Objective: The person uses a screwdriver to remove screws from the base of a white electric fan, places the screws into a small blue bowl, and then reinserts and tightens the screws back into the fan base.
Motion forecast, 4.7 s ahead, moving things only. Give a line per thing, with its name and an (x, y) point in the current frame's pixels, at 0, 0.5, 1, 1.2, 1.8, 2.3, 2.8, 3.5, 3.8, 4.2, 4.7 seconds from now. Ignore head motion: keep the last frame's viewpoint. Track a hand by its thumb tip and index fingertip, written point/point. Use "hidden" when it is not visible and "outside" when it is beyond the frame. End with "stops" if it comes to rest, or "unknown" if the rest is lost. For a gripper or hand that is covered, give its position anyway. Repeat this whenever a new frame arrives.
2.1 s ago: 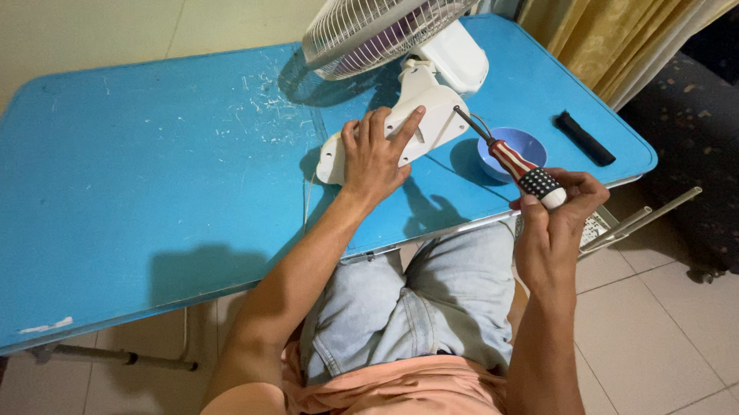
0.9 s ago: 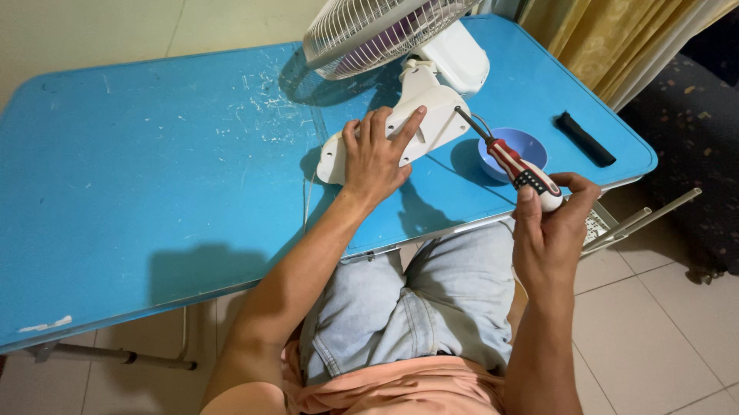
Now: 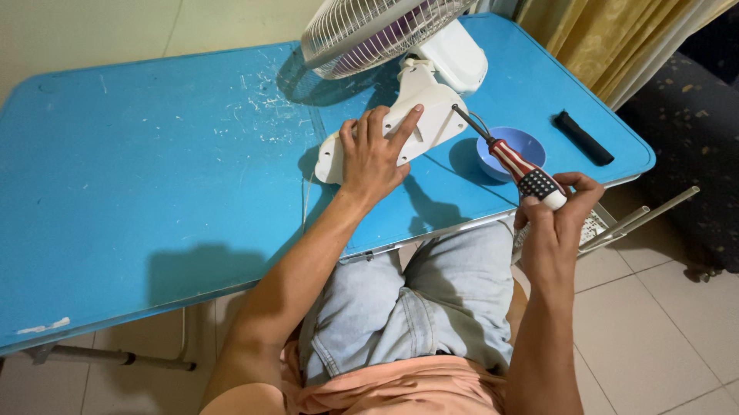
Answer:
stars-and-stripes screwdriver: (510, 159) (511, 158) (510, 159) (508, 160) (510, 159) (503, 158) (501, 160) (499, 159) (505, 153) (503, 147) (491, 151)
right hand: (535, 200)/(562, 176) (530, 183)/(555, 184) (537, 182)/(555, 174) (541, 183)/(549, 172) (547, 182)/(554, 189) (533, 189)/(548, 178) (520, 195)/(542, 179) (522, 189)/(543, 183) (531, 174)/(558, 165) (536, 167)/(553, 156) (497, 178)/(525, 156)

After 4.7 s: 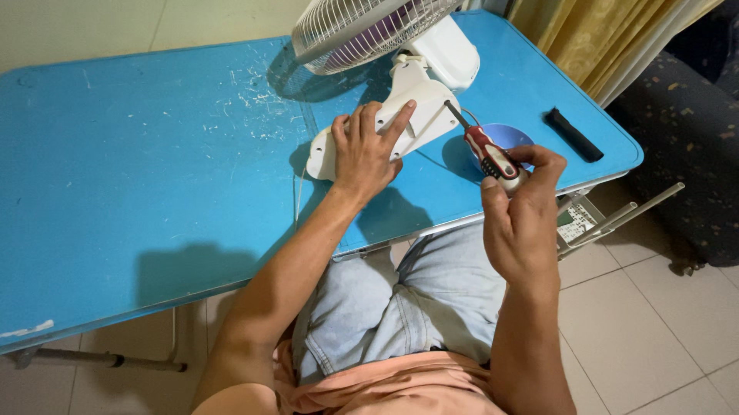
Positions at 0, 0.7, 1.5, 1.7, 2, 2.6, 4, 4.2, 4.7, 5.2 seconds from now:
stars-and-stripes screwdriver: (484, 146) (498, 139) (494, 144) stops
right hand: (490, 174)/(518, 151) (535, 149)/(545, 149) (508, 165)/(541, 145) (514, 159)/(537, 152) (508, 172)/(540, 154) (503, 175)/(529, 161) (511, 168)/(534, 162) stops

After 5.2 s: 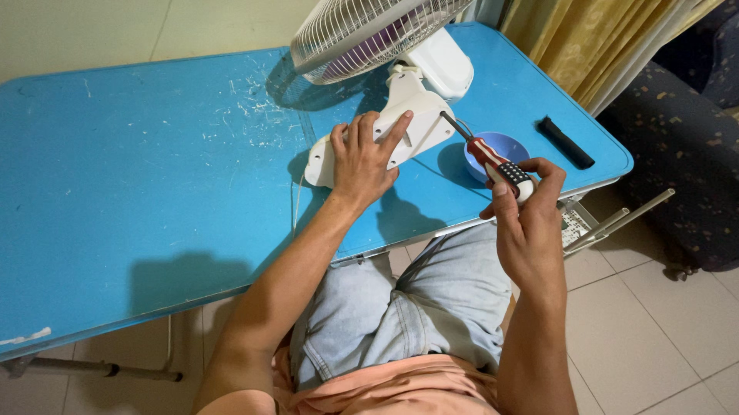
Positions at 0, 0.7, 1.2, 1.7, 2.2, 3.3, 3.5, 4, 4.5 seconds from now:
right hand: (501, 176)/(522, 169) (502, 177)/(523, 169) (501, 181)/(525, 175) (523, 170)/(539, 166) (508, 180)/(531, 168) (487, 193)/(505, 165) (492, 183)/(512, 162) (491, 183)/(512, 163) (498, 174)/(522, 161)

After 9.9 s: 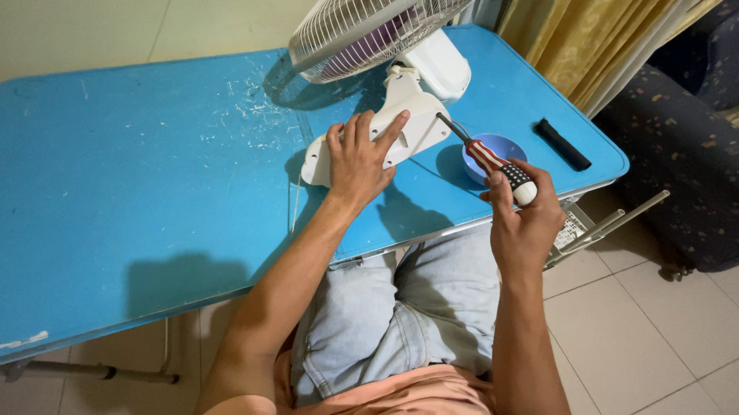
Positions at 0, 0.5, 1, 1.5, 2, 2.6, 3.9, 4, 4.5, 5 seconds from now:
stars-and-stripes screwdriver: (485, 158) (478, 160) (473, 160) (479, 159) (477, 157) (470, 160) (477, 149) (478, 150) (469, 161) (470, 159)
right hand: (495, 171)/(507, 163) (483, 173)/(499, 168) (474, 179)/(495, 170) (482, 171)/(497, 172) (480, 169)/(496, 172) (469, 175)/(484, 169) (476, 171)/(503, 158) (475, 172)/(503, 156) (463, 197)/(490, 173) (471, 193)/(485, 160)

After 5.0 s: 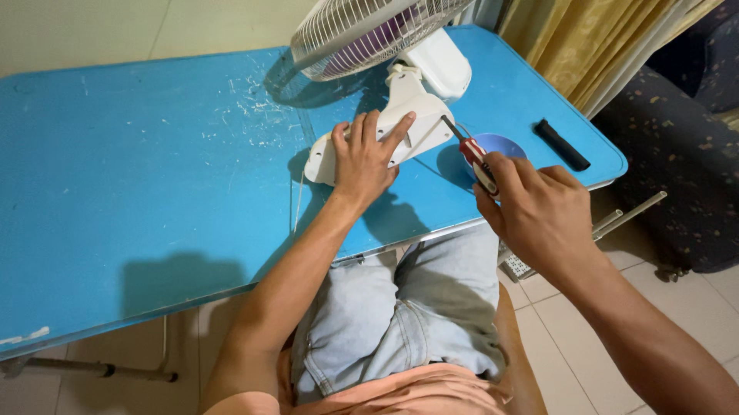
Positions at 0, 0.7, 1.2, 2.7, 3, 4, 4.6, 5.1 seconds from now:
white electric fan: (398, 75) (401, 75) (405, 74) (395, 60) (403, 60) (392, 63) (388, 46) (389, 48)
stars-and-stripes screwdriver: (475, 157) (507, 167) (449, 198) (416, 177) stops
small blue bowl: (495, 153) (495, 153) (495, 153) (495, 153) (495, 153) (495, 153) (517, 113) (487, 106)
left hand: (397, 170)/(412, 115) (398, 168)/(408, 111) (392, 172)/(414, 118) (282, 31)/(309, 52) (299, 25)/(320, 37) (295, 28)/(312, 50) (386, 137)/(361, 100) (380, 163)/(368, 116)
right hand: (477, 190)/(492, 158) (527, 192)/(546, 164) (484, 219)/(473, 194) outside/(462, 0) outside/(445, 4) (474, 20)/(455, 31) (508, 143)/(500, 99) (476, 137)/(471, 92)

